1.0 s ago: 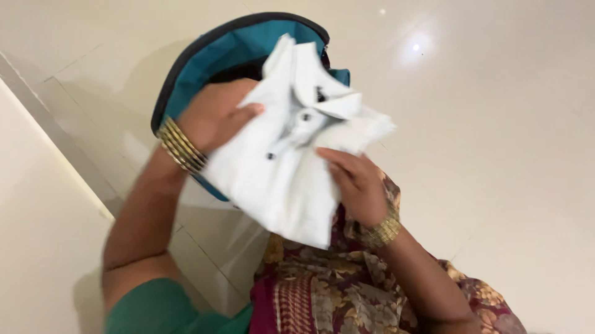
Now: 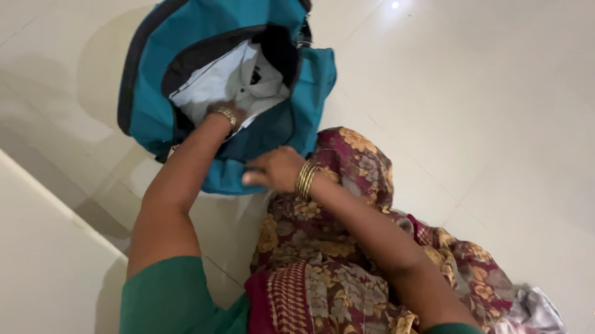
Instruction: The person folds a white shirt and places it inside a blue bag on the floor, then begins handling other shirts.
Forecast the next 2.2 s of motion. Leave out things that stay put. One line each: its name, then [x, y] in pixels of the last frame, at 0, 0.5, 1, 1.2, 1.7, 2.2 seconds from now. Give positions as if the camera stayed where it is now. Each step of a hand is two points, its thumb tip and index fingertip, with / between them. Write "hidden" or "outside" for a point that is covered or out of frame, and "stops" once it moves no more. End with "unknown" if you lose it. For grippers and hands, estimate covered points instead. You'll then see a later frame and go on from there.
folded white shirt: [232, 88] [235, 75] [245, 103] stops
left hand: [235, 121]/[241, 112] [263, 118]/[260, 97] [279, 97]/[276, 68] [307, 181]/[306, 147] [368, 163]/[370, 145] [362, 175]/[363, 162]
right hand: [251, 184]/[251, 167] [266, 150]/[266, 151] [251, 150]/[245, 144] [239, 166]/[233, 147] outside outside

